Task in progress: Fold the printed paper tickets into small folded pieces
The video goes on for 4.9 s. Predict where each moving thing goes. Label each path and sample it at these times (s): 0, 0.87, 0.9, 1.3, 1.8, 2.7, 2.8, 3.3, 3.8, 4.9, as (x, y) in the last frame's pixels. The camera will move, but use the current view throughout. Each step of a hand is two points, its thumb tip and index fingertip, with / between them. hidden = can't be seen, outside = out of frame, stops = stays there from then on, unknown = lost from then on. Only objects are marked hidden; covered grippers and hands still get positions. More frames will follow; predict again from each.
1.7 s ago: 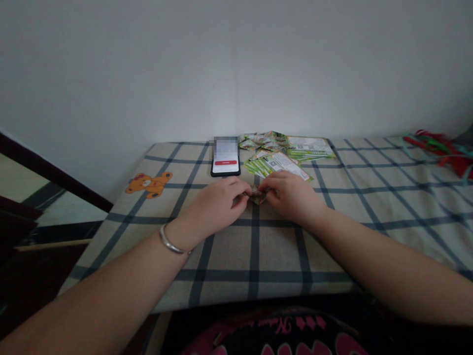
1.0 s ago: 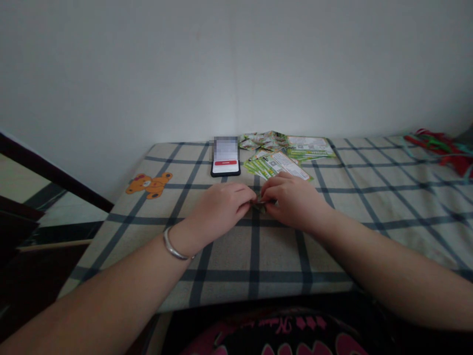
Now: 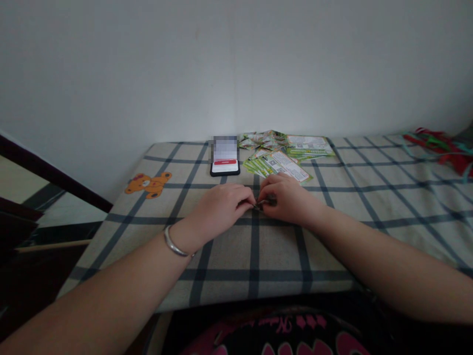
left hand: (250, 205)/(251, 207) (249, 205)/(250, 208) (248, 206)/(249, 208) (248, 206)/(249, 207) (249, 203)/(250, 202) (244, 198)/(243, 198) (247, 200)/(243, 199) (251, 208)/(241, 203) (251, 205)/(239, 203) (246, 204)/(243, 201)
right hand: (263, 205)/(258, 205) (265, 204)/(266, 205) (266, 204)/(267, 205) (269, 203)/(274, 202) (267, 197)/(274, 201) (262, 199)/(261, 198) (262, 199)/(262, 198) (262, 204)/(266, 204) stops

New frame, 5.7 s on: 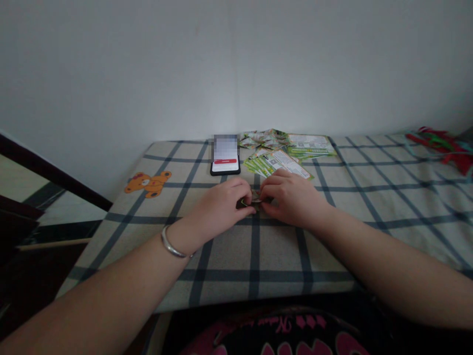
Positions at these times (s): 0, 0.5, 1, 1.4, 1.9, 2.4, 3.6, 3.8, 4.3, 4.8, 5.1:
left hand: (252, 210)/(248, 206) (251, 210)/(248, 208) (252, 206)/(246, 206) (248, 201)/(243, 203) (250, 203)/(245, 200) (252, 205)/(242, 204) (249, 206)/(244, 198) stops

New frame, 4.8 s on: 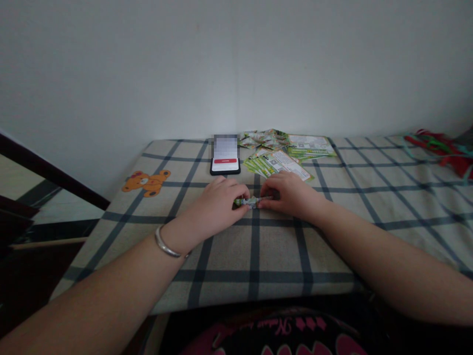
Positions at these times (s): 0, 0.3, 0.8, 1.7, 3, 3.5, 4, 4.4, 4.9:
small folded paper ticket: (250, 202) (251, 201) (253, 202) (254, 196) (253, 195) (252, 196) (250, 189) (250, 184) (251, 183)
left hand: (248, 207)/(246, 202) (247, 206)/(249, 198) (254, 206)/(247, 205) (249, 198)/(246, 201) (247, 197)/(242, 202) (237, 198)/(247, 204) (233, 188)/(242, 193) (234, 188)/(235, 186) (232, 187)/(235, 187)
right hand: (258, 205)/(264, 198) (258, 208)/(260, 200) (259, 205)/(261, 202) (257, 201)/(269, 204) (261, 197)/(264, 202) (266, 196)/(267, 203) (272, 191)/(260, 197) (266, 187)/(258, 175) (270, 184)/(265, 183)

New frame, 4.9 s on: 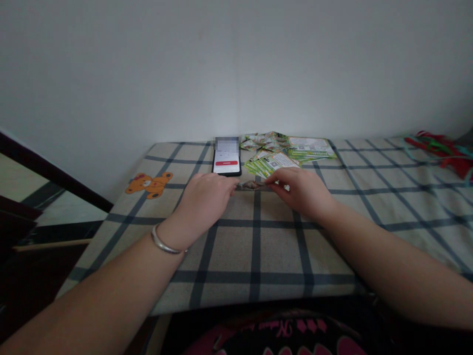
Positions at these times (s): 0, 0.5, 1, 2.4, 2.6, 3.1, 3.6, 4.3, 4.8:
small folded paper ticket: (252, 185) (271, 162) (264, 148) (245, 141) stops
green and white printed ticket: (287, 164) (287, 164) (287, 164) (287, 164) (287, 164) (287, 164) (288, 172) (286, 171) (276, 183)
left hand: (233, 189)/(237, 189) (240, 198)/(238, 190) (244, 202)/(244, 195) stops
right hand: (271, 186)/(266, 185) (285, 167)/(282, 167) (276, 151)/(275, 156) (296, 195)/(280, 177) (299, 197)/(279, 181) (293, 193)/(278, 183) (293, 192)/(282, 180) (289, 185)/(285, 186) (272, 208)/(270, 210)

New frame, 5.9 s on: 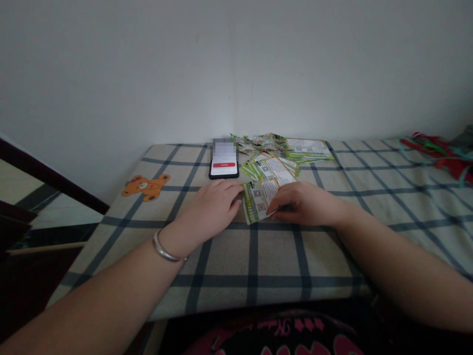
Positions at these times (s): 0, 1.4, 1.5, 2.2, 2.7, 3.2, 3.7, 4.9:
green and white printed ticket: (265, 198) (260, 210) (260, 210) (260, 211) (260, 212) (259, 213) (259, 213) (259, 208)
left hand: (240, 201)/(244, 191) (243, 199)/(239, 198) (244, 203)/(240, 199) (245, 207)/(240, 201) (247, 208)/(241, 205) (249, 207)/(243, 202) (250, 207)/(246, 204) (246, 195)/(248, 195)
right hand: (275, 216)/(270, 218) (263, 205)/(264, 203) (263, 205)/(264, 202) (262, 200)/(261, 197) (259, 200)/(260, 197) (255, 203)/(259, 195) (254, 206)/(259, 196) (262, 198)/(261, 191)

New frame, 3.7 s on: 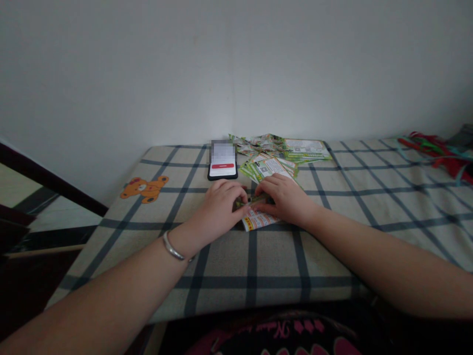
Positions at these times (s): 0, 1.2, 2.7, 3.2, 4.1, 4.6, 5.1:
green and white printed ticket: (258, 214) (258, 209) (256, 199) (257, 198) (254, 199) stops
left hand: (249, 208)/(245, 205) (245, 196)/(247, 196) (240, 191)/(240, 188) (239, 188)/(238, 186) (236, 189)/(236, 189) (237, 191)/(239, 193) (237, 193)/(237, 194)
right hand: (253, 207)/(257, 197) (260, 199)/(260, 192) (264, 190)/(263, 182) (265, 186)/(264, 180) (266, 188)/(273, 188) (265, 192)/(269, 191) (264, 192)/(266, 192)

